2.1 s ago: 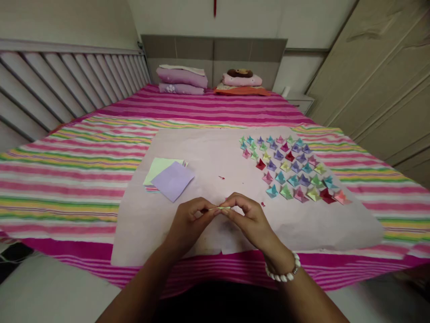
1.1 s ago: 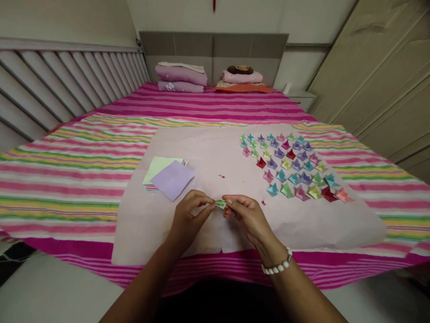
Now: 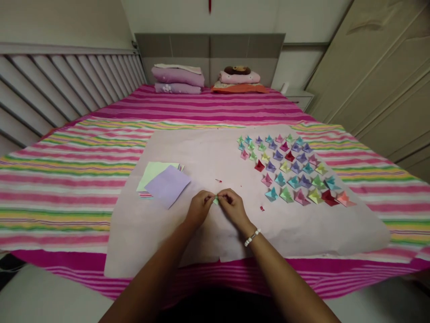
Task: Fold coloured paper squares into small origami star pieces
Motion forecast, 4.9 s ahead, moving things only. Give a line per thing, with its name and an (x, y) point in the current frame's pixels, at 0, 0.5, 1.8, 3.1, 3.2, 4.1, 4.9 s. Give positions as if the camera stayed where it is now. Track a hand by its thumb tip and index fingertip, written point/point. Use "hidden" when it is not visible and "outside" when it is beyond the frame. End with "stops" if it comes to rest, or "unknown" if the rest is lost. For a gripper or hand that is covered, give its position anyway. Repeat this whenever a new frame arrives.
right hand: (219, 197)/(217, 197) (222, 197)/(219, 197) (219, 200)/(219, 201) (224, 198)/(221, 198) (224, 198)/(220, 198) (224, 200)/(221, 197) (221, 205)/(217, 205)

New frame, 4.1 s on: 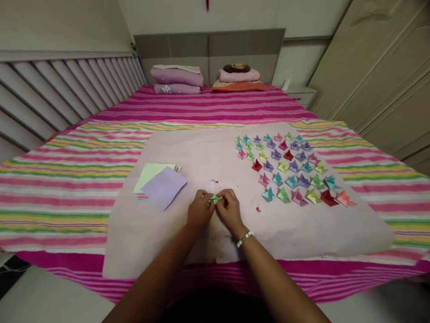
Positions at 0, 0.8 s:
right hand: (220, 201)/(217, 198) (216, 206)/(212, 206)

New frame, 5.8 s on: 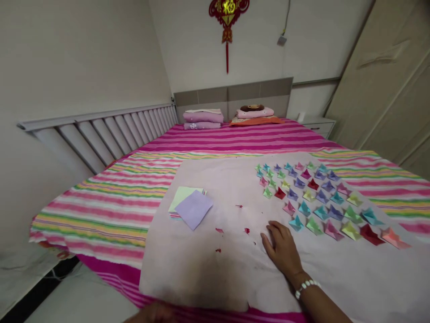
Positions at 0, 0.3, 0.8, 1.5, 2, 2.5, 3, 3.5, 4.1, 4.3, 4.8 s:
lavender paper square: (194, 209) (194, 209) (207, 213) (242, 236) (235, 242) (240, 247) (240, 241) (227, 227) (225, 225) (226, 228) (232, 238)
left hand: (179, 281)/(181, 279) (189, 228)/(187, 228) (209, 230)/(208, 225) (234, 256)/(239, 262) (226, 248)/(227, 247) (240, 257)/(235, 234) (240, 234)/(244, 230) (223, 220)/(230, 218) (227, 232)/(231, 231) (232, 239)/(234, 232) (234, 244)/(229, 232)
right hand: (264, 234)/(265, 228) (264, 235)/(266, 229) (247, 240)/(245, 227) (254, 234)/(254, 219) (251, 243)/(249, 224) (247, 254)/(244, 224) (249, 237)/(254, 217) (245, 255)/(238, 234) (239, 237)/(239, 239) (238, 238)/(242, 234) (238, 239)/(242, 238)

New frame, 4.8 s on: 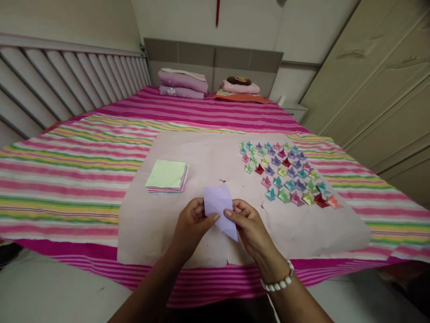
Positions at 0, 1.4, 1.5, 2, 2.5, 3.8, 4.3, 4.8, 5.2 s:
lavender paper square: (220, 209) (220, 212) (217, 217) (220, 225) (222, 229) (222, 228) (220, 227) (224, 222) (223, 221)
left hand: (221, 214)/(215, 204) (214, 212)/(218, 209) (213, 211)/(219, 211) (217, 216)/(225, 213) (219, 220)/(226, 217) (215, 221)/(214, 211) (215, 219)/(214, 209) (218, 216)/(217, 208) (217, 213)/(216, 203)
right hand: (226, 210)/(228, 208) (220, 214)/(221, 215) (227, 208)/(221, 216) (224, 211)/(222, 213) (223, 211)/(223, 212) (228, 208)/(229, 210) (228, 209)/(228, 210) (222, 216)/(226, 203) (222, 215)/(221, 202)

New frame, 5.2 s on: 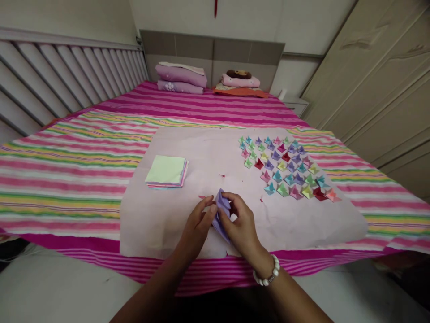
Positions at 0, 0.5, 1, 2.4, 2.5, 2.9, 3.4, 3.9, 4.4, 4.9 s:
lavender paper square: (222, 214) (219, 216) (221, 217) (224, 203) (221, 202) (222, 203) (223, 207) (221, 207) stops
left hand: (216, 206)/(215, 197) (212, 214)/(213, 193) (212, 218)/(220, 200) (214, 203)/(218, 200) (219, 207)/(221, 200) (214, 209)/(222, 202) (219, 215)/(225, 210) (218, 213)/(220, 208) (217, 214)/(219, 206) (213, 206)/(216, 207)
right hand: (221, 208)/(220, 195) (225, 213)/(224, 186) (230, 216)/(218, 204) (225, 204)/(226, 209) (224, 205)/(225, 209) (229, 208)/(232, 187) (232, 208)/(231, 191) (230, 207)/(229, 206) (222, 214)/(220, 205) (225, 212)/(223, 213)

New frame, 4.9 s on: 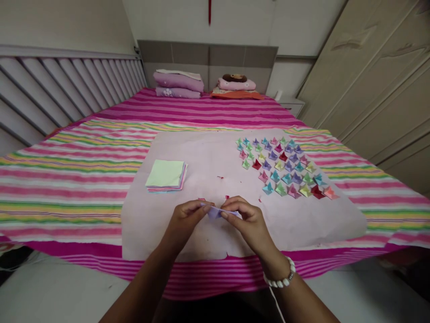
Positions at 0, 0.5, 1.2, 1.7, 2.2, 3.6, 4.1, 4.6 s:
left hand: (211, 207)/(214, 208) (216, 208)/(216, 197) (217, 208)/(221, 207) (216, 209)/(217, 207) (218, 208)/(217, 205) (221, 222)/(221, 197) (215, 207)/(217, 197) (221, 208)/(222, 199)
right hand: (222, 213)/(221, 214) (220, 209)/(221, 213) (221, 208)/(221, 213) (222, 209)/(222, 213) (221, 213)/(222, 208) (228, 203)/(228, 205) (223, 211)/(223, 209) (221, 211)/(225, 217)

